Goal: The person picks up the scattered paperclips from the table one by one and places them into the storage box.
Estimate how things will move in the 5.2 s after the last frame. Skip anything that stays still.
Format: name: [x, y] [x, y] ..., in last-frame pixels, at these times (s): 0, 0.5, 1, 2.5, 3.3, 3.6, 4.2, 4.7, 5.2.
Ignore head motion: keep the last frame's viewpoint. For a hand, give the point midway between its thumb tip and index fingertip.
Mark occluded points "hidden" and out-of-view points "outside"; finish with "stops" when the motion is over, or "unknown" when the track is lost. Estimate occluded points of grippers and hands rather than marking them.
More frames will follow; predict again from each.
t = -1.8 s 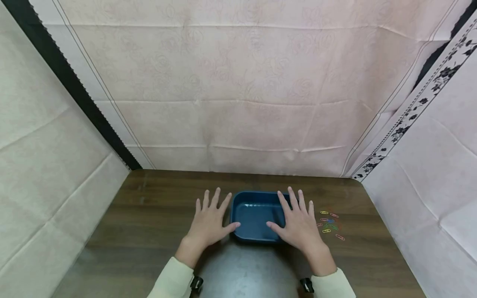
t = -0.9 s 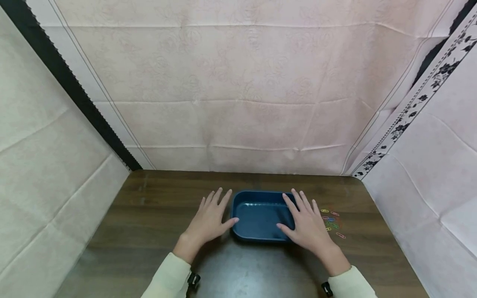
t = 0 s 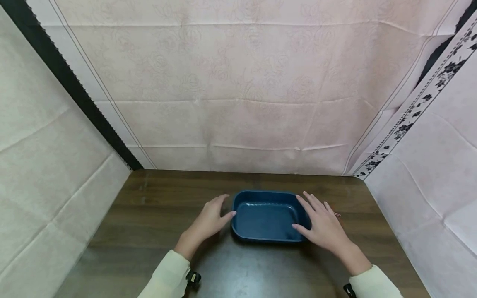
right hand: [293, 210] [299, 209] [308, 204] [333, 200] [338, 202] [335, 203] [334, 206] [331, 207] [330, 208]

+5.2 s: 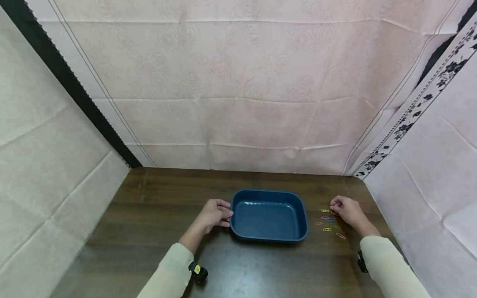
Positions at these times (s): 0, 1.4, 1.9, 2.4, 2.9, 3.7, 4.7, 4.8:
red paperclip: [331, 207] [332, 206] [330, 205] [323, 203] [315, 202] [294, 202] [272, 209] [269, 209]
right hand: [329, 207] [331, 206] [329, 204] [323, 201] [314, 201] [294, 201] [271, 208] [269, 209]

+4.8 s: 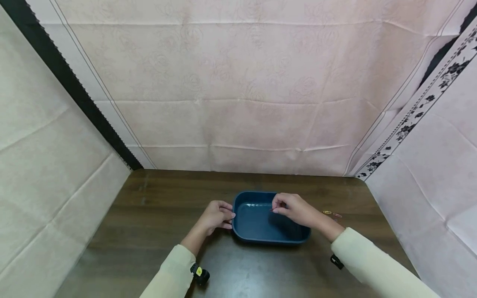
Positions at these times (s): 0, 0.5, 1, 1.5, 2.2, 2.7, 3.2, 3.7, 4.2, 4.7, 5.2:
red paperclip: [272, 211] [263, 213] [258, 215] [253, 220] [249, 228] stops
right hand: [271, 210] [263, 213] [256, 214] [252, 219] [245, 226] [244, 228] [244, 229] [245, 228] [251, 221] [258, 217] [267, 211]

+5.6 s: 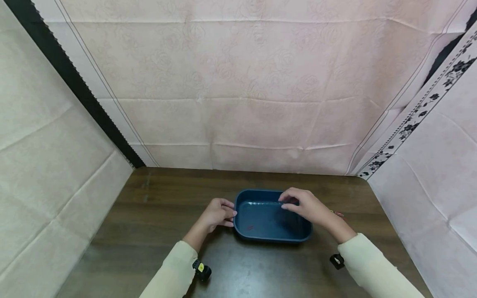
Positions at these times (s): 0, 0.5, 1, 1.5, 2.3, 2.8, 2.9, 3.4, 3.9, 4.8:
right hand: [279, 204] [295, 199] [311, 199] [323, 200] [334, 207] [339, 211] [338, 213] [338, 214] [338, 214] [333, 210]

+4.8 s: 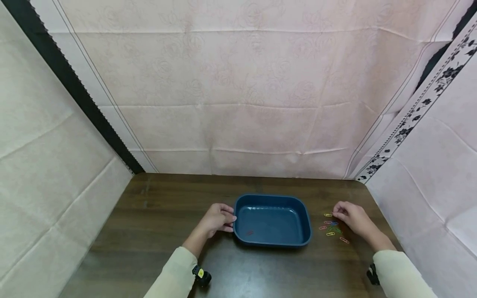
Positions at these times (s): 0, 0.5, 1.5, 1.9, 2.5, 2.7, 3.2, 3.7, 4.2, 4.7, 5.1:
pink paperclip: [333, 215] [325, 208] [300, 202] [287, 204] [271, 214] [267, 218] [263, 226] [264, 233] stops
right hand: [332, 214] [324, 208] [300, 202] [287, 205] [271, 215] [266, 218] [261, 226] [262, 233] [259, 233] [257, 234] [258, 230]

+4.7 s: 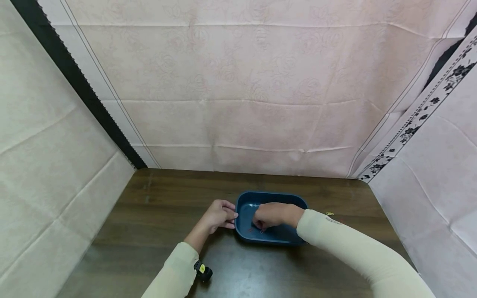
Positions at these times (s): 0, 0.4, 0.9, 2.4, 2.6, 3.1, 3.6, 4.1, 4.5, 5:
right hand: [258, 231] [260, 227] [265, 218] [302, 210] [308, 209] [323, 204] [328, 206] [328, 209] [326, 212] [327, 214]

